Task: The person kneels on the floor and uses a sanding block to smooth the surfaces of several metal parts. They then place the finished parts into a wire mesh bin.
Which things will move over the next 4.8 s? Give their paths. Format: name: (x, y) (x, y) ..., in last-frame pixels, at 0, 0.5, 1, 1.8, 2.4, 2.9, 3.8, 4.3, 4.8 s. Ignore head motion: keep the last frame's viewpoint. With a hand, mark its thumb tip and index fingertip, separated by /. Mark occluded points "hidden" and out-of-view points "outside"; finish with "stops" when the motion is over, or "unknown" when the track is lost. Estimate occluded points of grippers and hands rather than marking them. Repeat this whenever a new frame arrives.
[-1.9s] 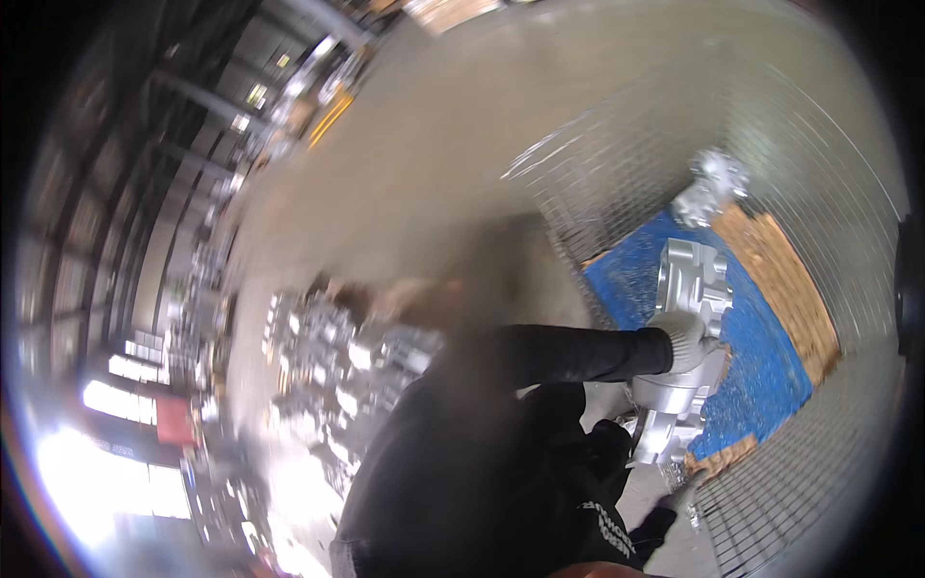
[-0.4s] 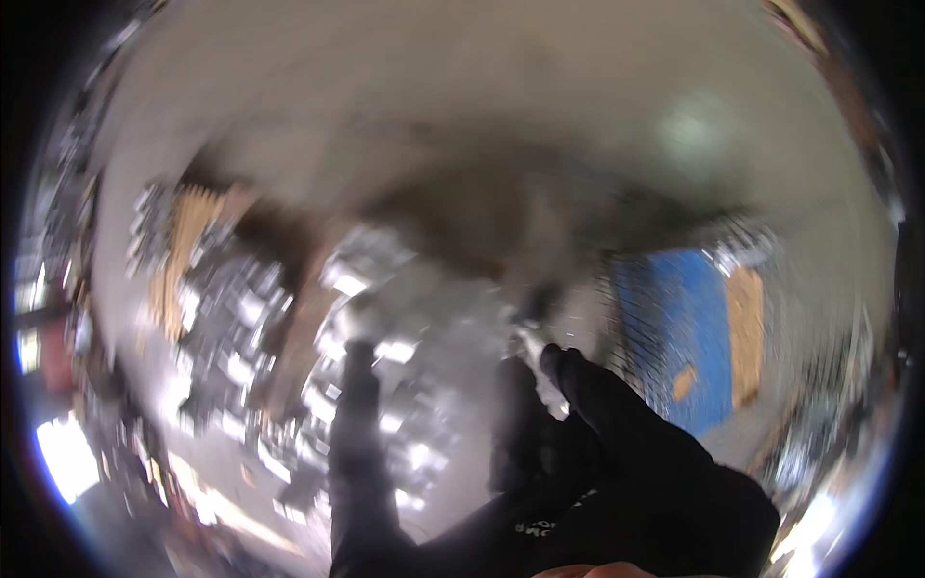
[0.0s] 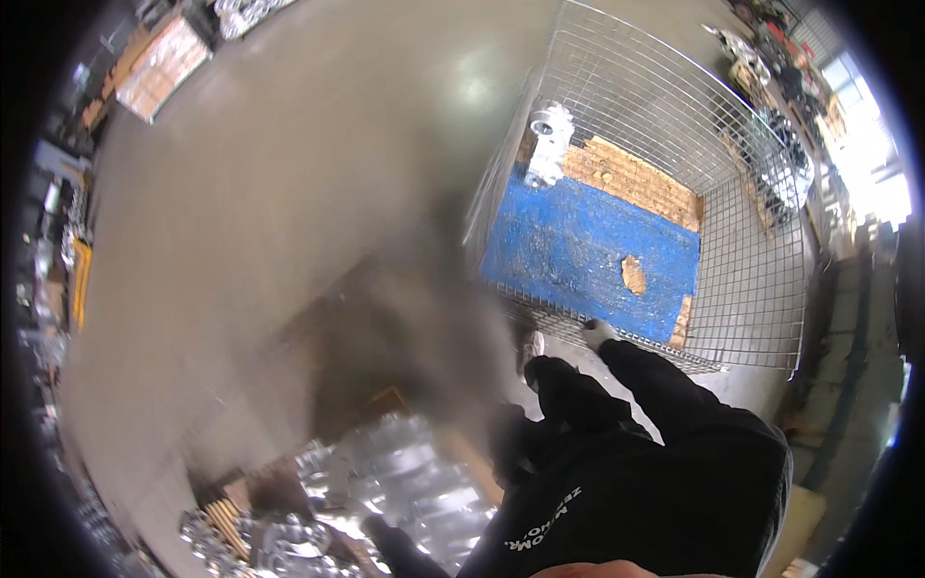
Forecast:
silver cast metal housing: (548, 144) (548, 144) (548, 144) (548, 144) (552, 139) (561, 146) outside (280, 49) (193, 273)
left hand: (323, 497)/(306, 503) (385, 389)/(382, 377) (293, 210)/(289, 216) (571, 33)/(577, 33) (554, 137)/(549, 135) (568, 138)/(572, 132) outside outside (159, 296)/(180, 297)
right hand: (582, 329)/(588, 328) (555, 279)/(556, 276) (478, 183)/(508, 182) (522, 113)/(525, 124) (522, 138)/(511, 140) (523, 129)/(523, 132) (590, 13)/(595, 60) (224, 125)/(237, 143) (197, 204)/(206, 204)

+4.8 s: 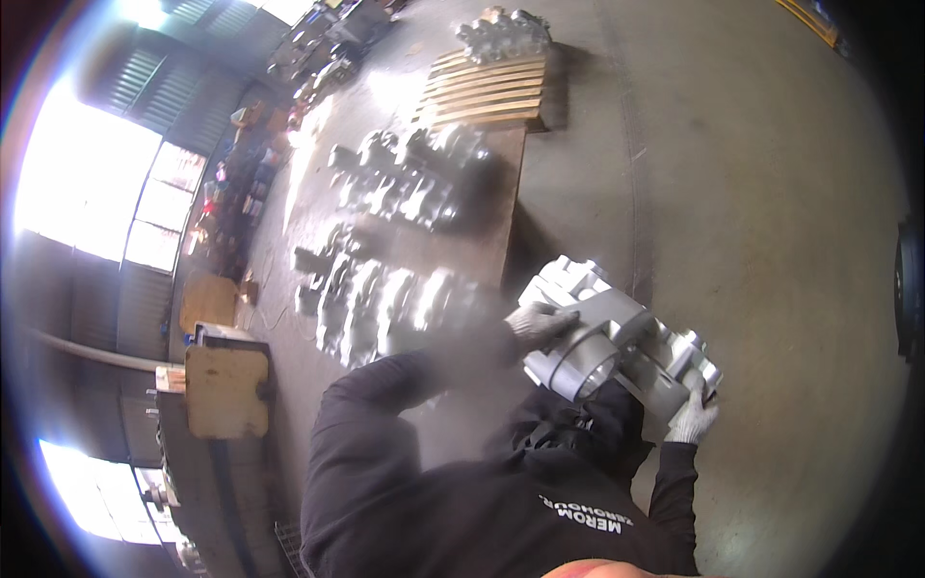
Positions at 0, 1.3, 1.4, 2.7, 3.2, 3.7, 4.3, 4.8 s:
silver cast metal housing: (610, 341) (472, 183) (473, 183) (450, 208) stops
left hand: (579, 315)/(573, 330) (471, 192)/(472, 195) (470, 192)/(472, 195) (517, 389)/(513, 385) (558, 462)/(558, 465) (607, 503)/(627, 503) (412, 517)/(419, 517) (349, 460)/(353, 462)
right hand: (700, 375)/(699, 377) (502, 167)/(523, 160) (501, 169)/(521, 160) (488, 173)/(485, 176) (439, 318)/(432, 321) (240, 439)/(216, 430) (221, 431)/(202, 423) (183, 363)/(166, 360)

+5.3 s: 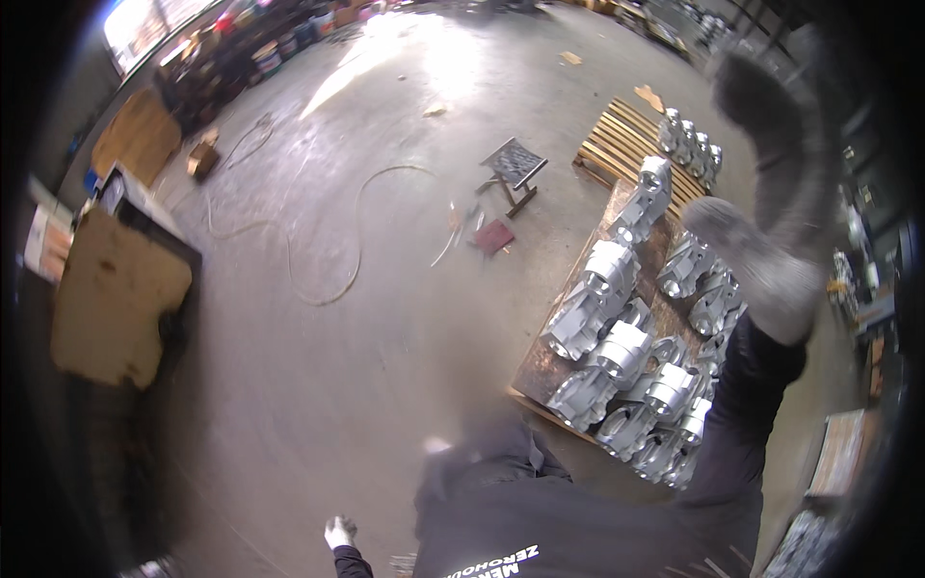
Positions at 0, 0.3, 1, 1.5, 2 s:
left hand: (337, 513)/(339, 514) (288, 403)/(290, 403) (360, 172)/(366, 169) (371, 150)/(380, 154) (393, 132)/(397, 134)
right hand: (678, 200)/(743, 89) (585, 229)/(600, 205) (421, 186)/(426, 188) (391, 171)/(399, 179) (414, 169)/(422, 178)

